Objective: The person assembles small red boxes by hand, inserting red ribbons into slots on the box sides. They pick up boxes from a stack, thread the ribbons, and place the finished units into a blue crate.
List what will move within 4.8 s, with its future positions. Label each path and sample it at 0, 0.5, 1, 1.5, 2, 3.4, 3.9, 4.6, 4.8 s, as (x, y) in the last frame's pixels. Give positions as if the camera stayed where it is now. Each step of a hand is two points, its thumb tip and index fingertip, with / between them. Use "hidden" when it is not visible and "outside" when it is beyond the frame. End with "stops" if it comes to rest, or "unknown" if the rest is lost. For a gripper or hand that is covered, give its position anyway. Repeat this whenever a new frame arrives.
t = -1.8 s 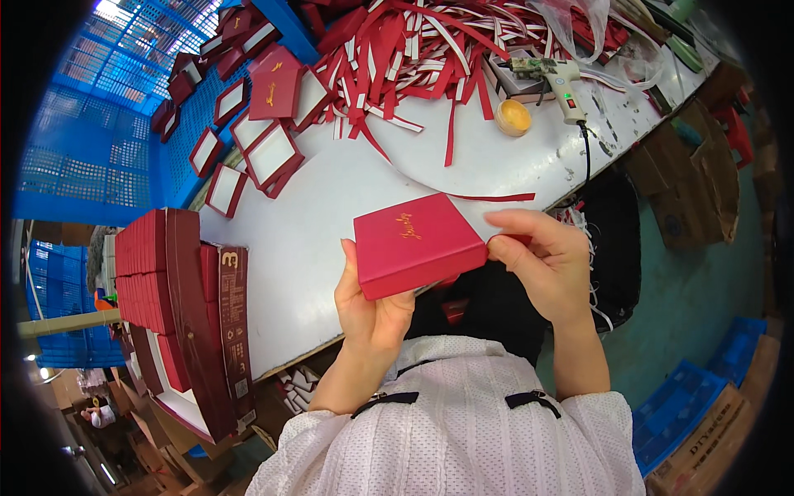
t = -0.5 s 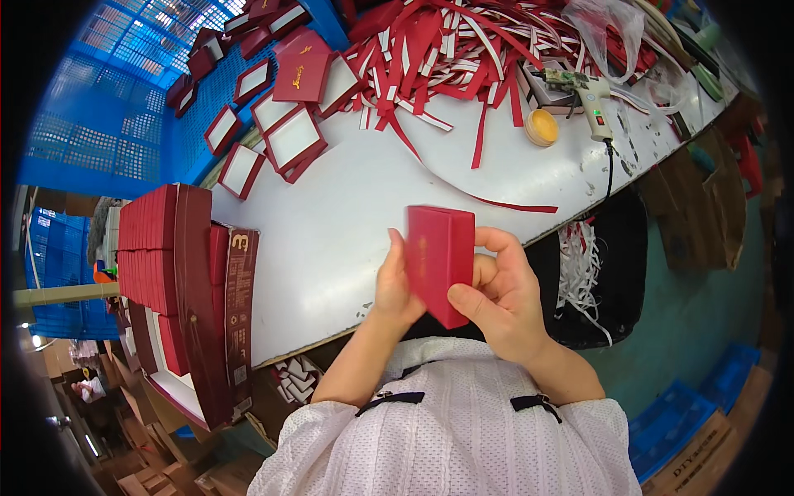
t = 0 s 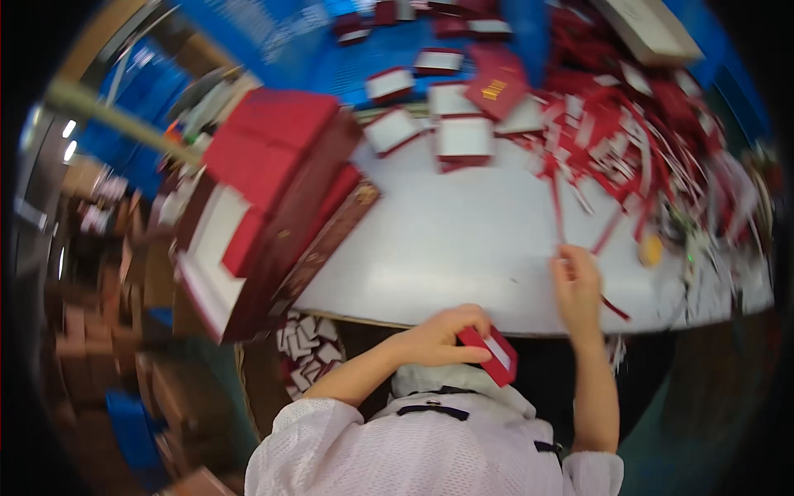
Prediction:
red jewelry box lid: (490, 353) (242, 255) hidden hidden hidden hidden hidden hidden hidden
red jewelry box lid: (464, 138) (464, 138) (464, 138) (464, 138) (464, 138) (464, 138) (464, 138) (531, 195) (547, 246)
red ribbon strip: (563, 242) (545, 235) (522, 267) (560, 317) (577, 303) (491, 325) (612, 376) (609, 362) (633, 321)
left hand: (481, 351)/(477, 340) (217, 240)/(228, 241) (351, 261)/(347, 239) (550, 294)/(548, 308) (553, 303)/(551, 307) (395, 285)/(407, 287) (570, 378)/(587, 380) (485, 180)/(508, 177) (494, 222)/(526, 218)
right hand: (556, 264)/(559, 254) (550, 254)/(557, 259) (532, 290)/(544, 298) (550, 337)/(562, 342) (563, 316)/(560, 325) (640, 399)/(642, 395) (613, 400)/(616, 388) (603, 371)/(597, 375) (615, 336)/(612, 339)

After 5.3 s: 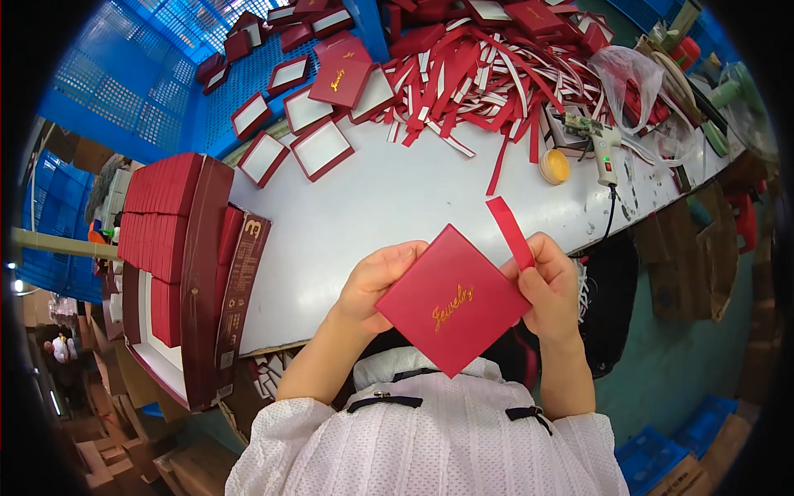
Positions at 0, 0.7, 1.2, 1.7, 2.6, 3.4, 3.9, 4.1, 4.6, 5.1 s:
red jewelry box lid: (452, 300) (439, 244) (445, 250) (447, 249) (452, 259) (443, 262) (429, 230) (416, 228) (444, 245) (451, 235)
red ribbon strip: (519, 248) (484, 299) (483, 297) (483, 301) (477, 280) (469, 285) (463, 279) (443, 267) (451, 268) (466, 264)
left hand: (404, 245)/(441, 250) (402, 254)/(425, 229) (419, 268)/(441, 240) (454, 281)/(443, 244) (388, 253)/(409, 232) (373, 248)/(397, 237) (415, 258)/(421, 223) (355, 230)/(384, 210) (361, 232)/(406, 218) (386, 229)/(418, 219)
right hand: (510, 272)/(518, 265) (507, 308)/(516, 316) (498, 311)/(513, 321) (495, 313)/(510, 322) (519, 275)/(518, 262) (514, 281)/(514, 268) (488, 281)/(495, 255) (512, 279)/(506, 256) (512, 266)/(505, 242) (523, 254)/(522, 232)

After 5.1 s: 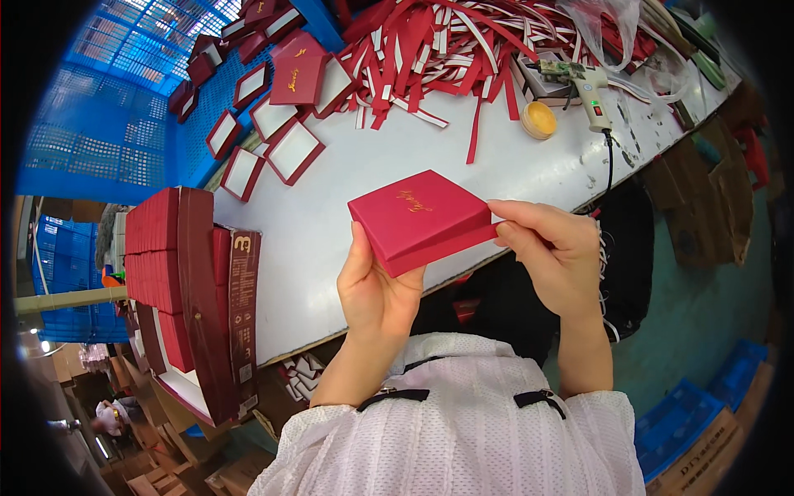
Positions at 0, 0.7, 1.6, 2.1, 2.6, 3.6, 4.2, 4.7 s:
red jewelry box lid: (419, 219) (416, 229) (431, 250) (415, 286) (170, 330) hidden hidden hidden
red ribbon strip: (440, 249) (459, 251) (453, 254) hidden hidden hidden hidden hidden
red ribbon strip: (474, 131) (474, 131) (474, 131) (474, 131) (390, 225) (436, 274) (465, 274) (485, 278)
left hand: (350, 226)/(379, 209) (352, 237)/(377, 221) (365, 238)/(399, 211) (395, 300)/(391, 299) (159, 348)/(169, 340) (441, 262)/(450, 257) (460, 277)/(467, 280) (473, 282)/(475, 286)
right hand: (504, 227)/(499, 202) (525, 227)/(531, 191) (452, 245)/(455, 213) (499, 137)/(481, 122) (405, 234)/(405, 237) (467, 264)/(455, 248) (484, 278)/(482, 267) (495, 276)/(499, 269)

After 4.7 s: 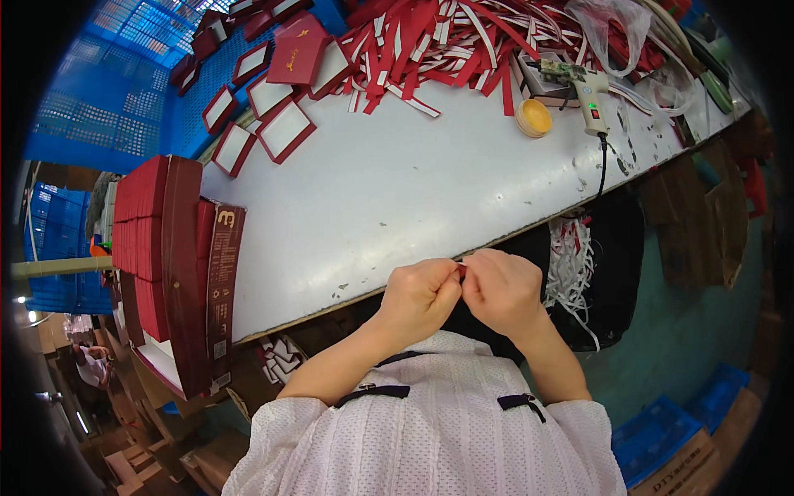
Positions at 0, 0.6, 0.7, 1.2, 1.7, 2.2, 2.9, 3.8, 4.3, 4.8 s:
red jewelry box lid: (285, 130) (285, 130) (285, 130) (285, 130) (348, 152) (419, 250) (405, 227) (397, 204) (418, 214) (431, 194)
red ribbon strip: (462, 270) (396, 282) (388, 259) (483, 311) (496, 231) (503, 178) (436, 274) (434, 250) (449, 231) (465, 227)
left hand: (450, 274)/(453, 278) (272, 281)/(280, 276) (289, 278)/(303, 277) (424, 285)/(435, 246) (298, 160)/(321, 156) (388, 282)/(409, 243) (370, 250)/(407, 215) (390, 228)/(398, 201) (343, 212)/(374, 191) (382, 188)/(416, 174)
right hand: (473, 269)/(477, 263) (609, 280)/(609, 273) (606, 279)/(616, 274) (492, 315)/(490, 304) (498, 248)/(482, 268) (480, 201)/(486, 202) (458, 286)/(475, 303) (467, 260)/(472, 263) (498, 229)/(489, 206) (513, 232)/(510, 212)

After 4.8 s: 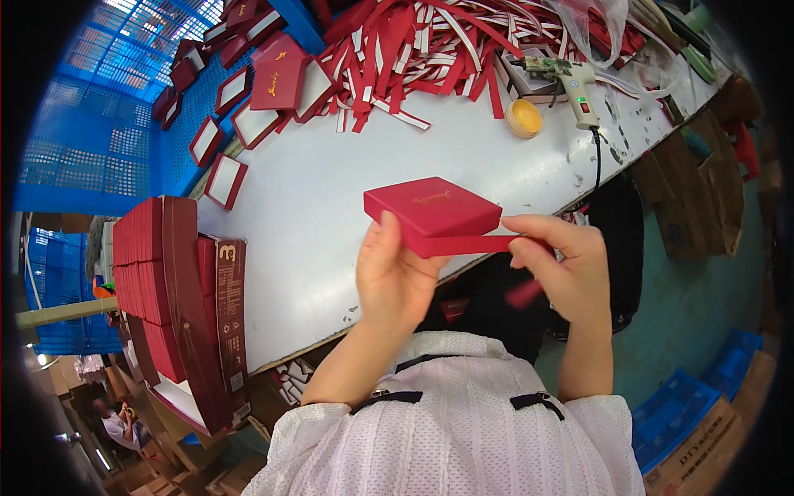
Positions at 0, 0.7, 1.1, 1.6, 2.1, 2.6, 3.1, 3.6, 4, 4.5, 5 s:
red jewelry box lid: (431, 213) (421, 220) (433, 236) (433, 217) (446, 222) (446, 225) (410, 225) (341, 335) (137, 351) hidden hidden
red ribbon strip: (469, 246) (449, 256) (443, 261) (461, 245) (452, 258) (451, 265) (436, 250) hidden hidden hidden hidden
red ribbon strip: (407, 118) (407, 118) (407, 118) (407, 118) (407, 118) (407, 118) (407, 118) (407, 118) (407, 118) (408, 120) (362, 204)
left hand: (381, 213)/(413, 196) (410, 245)/(421, 211) (357, 229)/(392, 218) (380, 218)/(415, 193) (371, 230)/(417, 204) (377, 243)/(423, 213) (367, 251)/(411, 224) (361, 328)/(358, 327) (130, 367)/(137, 362) (137, 352)/(140, 349) (408, 252)/(413, 240)
right hand: (517, 243)/(511, 223) (487, 266)/(483, 243) (508, 242)/(504, 223) (490, 255)/(491, 225) (481, 248)/(501, 225) (477, 248)/(510, 223) (442, 237)/(424, 227) (389, 306)/(384, 296) (436, 119)/(444, 102) (433, 131)/(436, 129) (423, 247)/(422, 215)

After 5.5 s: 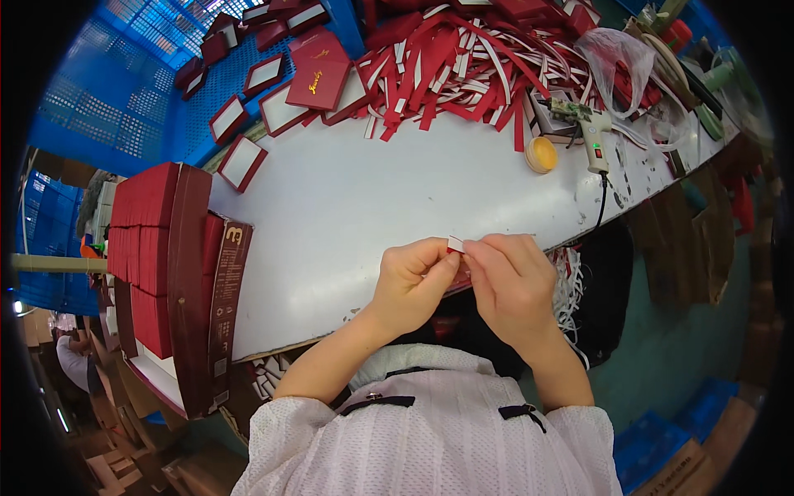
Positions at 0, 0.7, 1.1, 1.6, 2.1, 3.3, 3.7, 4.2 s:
red jewelry box lid: (349, 94) (349, 94) (349, 94) (349, 94) (356, 125) (434, 249) stops
red ribbon strip: (457, 248) (421, 293) (425, 335) (624, 336) (493, 299) (465, 290) (467, 296) (473, 299)
white backing strip: (455, 244) (546, 273) hidden hidden hidden hidden hidden hidden
left hand: (453, 255)/(464, 256) (317, 289)/(323, 277) (394, 319)/(410, 310) (392, 128)/(386, 110) (303, 127)/(326, 113) (443, 293)/(455, 257) (446, 280)/(451, 258) (405, 260)/(420, 235)
right hand: (478, 261)/(480, 246) (586, 278)/(584, 271) (595, 262)/(597, 242) (702, 328)/(674, 343) (492, 309)/(481, 325) (480, 307)/(495, 319) (479, 310)/(492, 322) (499, 297)/(496, 272)

